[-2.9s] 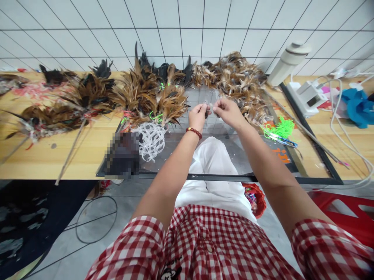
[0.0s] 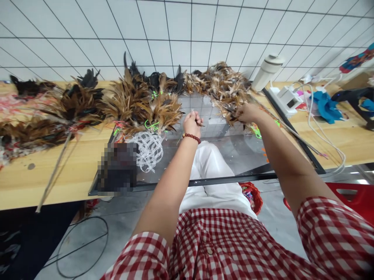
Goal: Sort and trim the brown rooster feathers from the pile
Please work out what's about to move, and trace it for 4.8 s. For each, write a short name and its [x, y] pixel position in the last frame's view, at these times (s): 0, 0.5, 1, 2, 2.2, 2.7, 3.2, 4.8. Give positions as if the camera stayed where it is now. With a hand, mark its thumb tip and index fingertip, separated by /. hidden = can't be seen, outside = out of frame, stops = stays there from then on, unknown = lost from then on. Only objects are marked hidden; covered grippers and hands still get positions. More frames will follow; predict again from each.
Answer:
small bunch of brown feathers: [198, 119] [199, 120] [200, 119] [199, 117] [198, 119] [202, 113] [207, 114] [208, 118]
left hand: [193, 111]/[196, 114] [196, 107]/[198, 114] [198, 111]/[201, 114] [194, 108]/[197, 109] [193, 105]/[196, 110] [202, 104]/[203, 109] [208, 105]/[208, 112] [209, 112]/[210, 118]
right hand: [240, 120]/[237, 116] [236, 107]/[226, 106] [218, 116]/[214, 115] [203, 117]/[202, 119] [199, 118]/[202, 117] [202, 109]/[206, 114] [205, 108]/[207, 107] [206, 111]/[207, 112]

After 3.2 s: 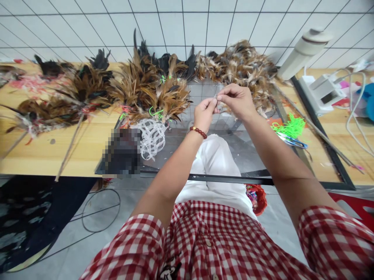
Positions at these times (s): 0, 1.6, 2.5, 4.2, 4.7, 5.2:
small bunch of brown feathers: [216, 104] [216, 109] [205, 109] [214, 110] [217, 111] [217, 112]
blue-handled thread snips: [295, 142] [295, 142] hidden [225, 107] [224, 110] [231, 111]
left hand: [219, 93]/[218, 101] [219, 102]/[218, 109] [204, 97]/[204, 101] [218, 101]/[218, 105] [220, 107]/[222, 110] [218, 106]/[220, 109]

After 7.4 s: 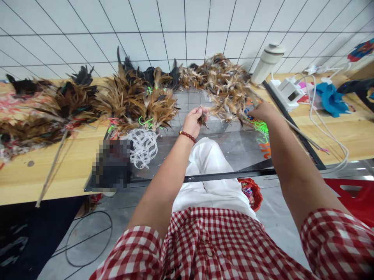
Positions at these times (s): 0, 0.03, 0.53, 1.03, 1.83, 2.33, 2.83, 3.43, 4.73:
small bunch of brown feathers: [203, 117] [203, 118] [199, 115] [198, 116] [195, 115] [192, 116] [195, 113] [200, 115] [192, 110]
blue-handled thread snips: [249, 114] [249, 112] [267, 123] stops
left hand: [203, 108]/[203, 110] [202, 108]/[203, 110] [194, 107]/[196, 108] [194, 107]/[194, 108] [192, 105]/[193, 107] [190, 106]/[191, 107] [196, 103]/[196, 105] [203, 103]/[201, 112] [189, 101]/[190, 104]
right hand: [248, 113]/[252, 116] [248, 113]/[252, 116] [271, 126]/[273, 126] [239, 106]/[233, 107] [206, 112]/[206, 113] [204, 117]/[203, 118] [192, 109]/[198, 112] [196, 108]/[196, 104] [190, 103]/[197, 109]

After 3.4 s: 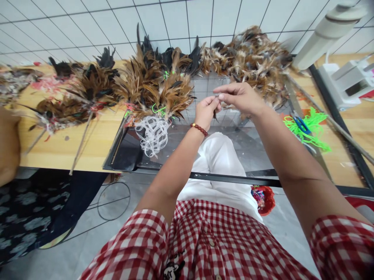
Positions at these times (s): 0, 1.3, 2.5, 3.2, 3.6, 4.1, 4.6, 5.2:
small bunch of brown feathers: [217, 107] [209, 101] [217, 106] [213, 107] [210, 104] [211, 106] [211, 107] [216, 108]
blue-handled thread snips: [301, 125] [301, 125] [301, 125] [301, 124] [300, 123] [331, 105] [226, 97] [231, 104]
left hand: [223, 93]/[219, 104] [207, 89]/[207, 93] [225, 94]/[222, 103] [216, 93]/[216, 100] [212, 93]/[214, 98] [211, 95]/[214, 97] [212, 97]/[213, 100] [220, 92]/[219, 98]
right hand: [213, 99]/[214, 94] [207, 92]/[214, 100] [218, 87]/[223, 92] [230, 95]/[229, 89] [301, 125]/[307, 124] [325, 107]/[327, 98] [230, 103]/[229, 94] [230, 108]/[230, 99]

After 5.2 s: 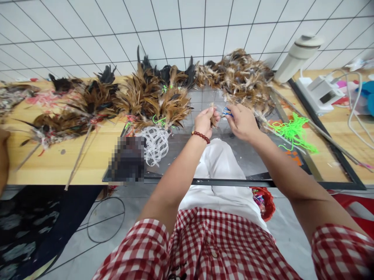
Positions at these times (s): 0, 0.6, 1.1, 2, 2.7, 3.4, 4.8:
left hand: [215, 103]/[215, 108] [218, 107]/[218, 115] [218, 108]/[219, 113] [212, 111]/[217, 115] [214, 106]/[215, 111] [217, 112]/[217, 114] [219, 108]/[220, 114]
right hand: [226, 116]/[224, 109] [225, 117]/[223, 114] [224, 117]/[223, 118] [224, 119]/[223, 115] [223, 118]/[222, 115] [225, 119]/[221, 115] [250, 115]/[247, 112]

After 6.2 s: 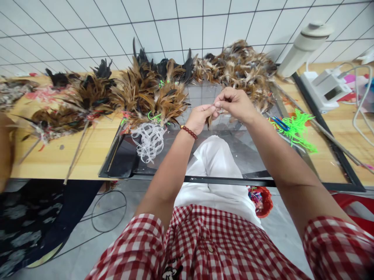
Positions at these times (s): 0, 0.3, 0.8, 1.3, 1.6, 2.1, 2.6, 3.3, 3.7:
small bunch of brown feathers: [211, 116] [204, 115] [207, 113] [206, 113] [212, 112] [207, 115] [199, 113] [202, 112] [208, 111]
left hand: [220, 104]/[215, 112] [207, 103]/[206, 107] [209, 101]/[208, 103] [209, 99]/[209, 104] [219, 102]/[215, 109] [211, 100]/[210, 106] [198, 99]/[199, 103] [203, 100]/[204, 104] [209, 99]/[209, 102]
right hand: [213, 104]/[214, 105] [225, 112]/[223, 112] [210, 108]/[214, 110] [211, 118]/[214, 117] [208, 102]/[211, 103] [225, 98]/[224, 100] [227, 99]/[224, 98] [218, 106]/[219, 109] [206, 103]/[212, 108]

